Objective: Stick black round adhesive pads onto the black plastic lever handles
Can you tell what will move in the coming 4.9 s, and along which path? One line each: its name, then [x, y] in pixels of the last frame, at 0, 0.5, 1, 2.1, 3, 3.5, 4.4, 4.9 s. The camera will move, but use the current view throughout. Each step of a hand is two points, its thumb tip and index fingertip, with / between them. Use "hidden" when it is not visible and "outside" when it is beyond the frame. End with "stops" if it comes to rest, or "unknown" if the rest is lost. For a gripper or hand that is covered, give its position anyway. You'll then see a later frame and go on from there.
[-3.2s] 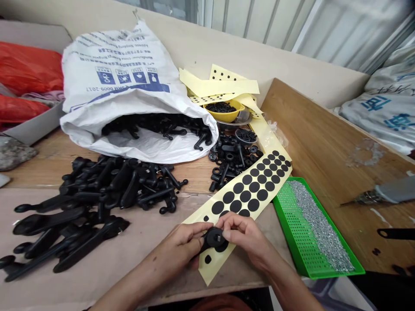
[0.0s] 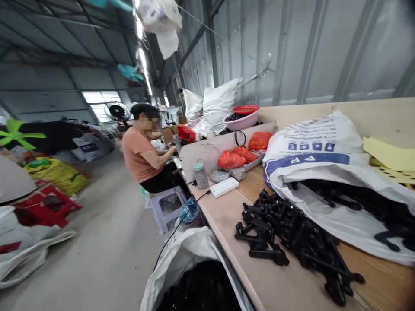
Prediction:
black plastic lever handle: hidden hidden hidden [333, 278] outside outside outside outside

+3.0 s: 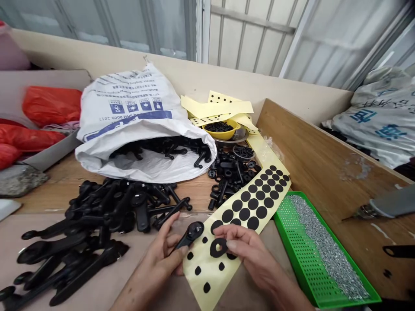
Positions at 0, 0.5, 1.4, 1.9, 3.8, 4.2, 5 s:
yellow backing sheet of black pads: [239, 216] [239, 216] [239, 216] [239, 216] [230, 230] stops
black plastic lever handle: [185, 241] [198, 259] [196, 264] [196, 265] hidden hidden hidden
black round adhesive pad: [219, 247] [211, 255] [209, 257] [209, 258] hidden hidden hidden
black round adhesive pad: [227, 259] [227, 259] [227, 259] [227, 259] [227, 259] [227, 259] [219, 274]
left hand: [191, 244]/[181, 217] [203, 270]/[209, 243] [203, 273]/[211, 244] [207, 267]/[210, 246] [181, 310]/[200, 289] [217, 287]/[223, 270] [221, 291]/[224, 272]
right hand: [229, 246]/[232, 248] [224, 251]/[228, 256] [218, 254]/[224, 259] [217, 255]/[222, 259] [239, 254]/[230, 255] [234, 261]/[227, 267] [233, 271]/[229, 281]

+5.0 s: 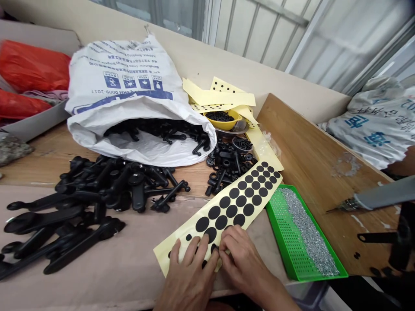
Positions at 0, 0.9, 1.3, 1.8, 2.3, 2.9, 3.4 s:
black plastic lever handle: [169, 195] [175, 193] [184, 244] [187, 243] [180, 239] [193, 247] [192, 251]
black round adhesive pad: [215, 251] [228, 244] [224, 232] [223, 231] [218, 232] [216, 233] [214, 234]
left hand: [214, 267]/[217, 251] [178, 194]/[179, 194] [197, 228]/[199, 214] [175, 251]/[194, 253] [188, 232]/[183, 212] [202, 244]/[206, 225] [201, 236]/[202, 226]
right hand: [226, 250]/[223, 258] [233, 243]/[236, 246] [231, 233]/[233, 236] [230, 233]/[233, 236] [225, 232]/[228, 236] [223, 233]/[225, 238] [220, 234]/[224, 239]

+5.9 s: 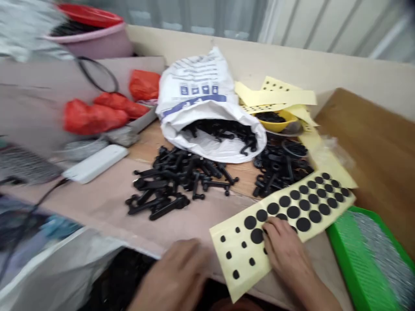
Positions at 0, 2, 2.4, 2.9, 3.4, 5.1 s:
black plastic lever handle: hidden [216, 225] [232, 239] [232, 243] [232, 244] hidden
black round adhesive pad: [257, 236] [256, 244] [249, 234] [250, 235] [248, 234] hidden
left hand: [205, 275]/[211, 263] [222, 229]/[226, 216] [240, 237]/[245, 222] [242, 229]/[244, 224] [239, 231]/[244, 226] [225, 247]/[239, 236]
right hand: [268, 231]/[263, 228] [265, 238]/[267, 248] [260, 233]/[261, 239] [259, 234]/[262, 239] [258, 234]/[260, 239] [260, 221]/[252, 220]

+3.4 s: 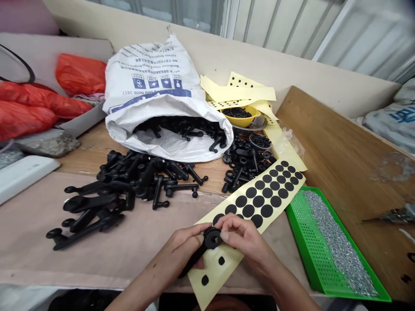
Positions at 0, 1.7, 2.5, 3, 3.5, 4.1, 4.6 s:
black plastic lever handle: [89, 231] [89, 231] [89, 231] [116, 232] [174, 223] [199, 248] [199, 249]
black round adhesive pad: [220, 222] [220, 222] [217, 227] [222, 235] [215, 241] [218, 237] [218, 238]
left hand: [204, 236]/[213, 228] [191, 256]/[207, 240] [220, 243]/[216, 231] [118, 228]/[127, 216] [167, 229]/[178, 208] [211, 231]/[214, 223] [209, 232]/[216, 227]
right hand: [221, 235]/[225, 240] [229, 218]/[222, 219] [222, 228]/[223, 235] [227, 232]/[233, 239] [225, 240]/[231, 242] stops

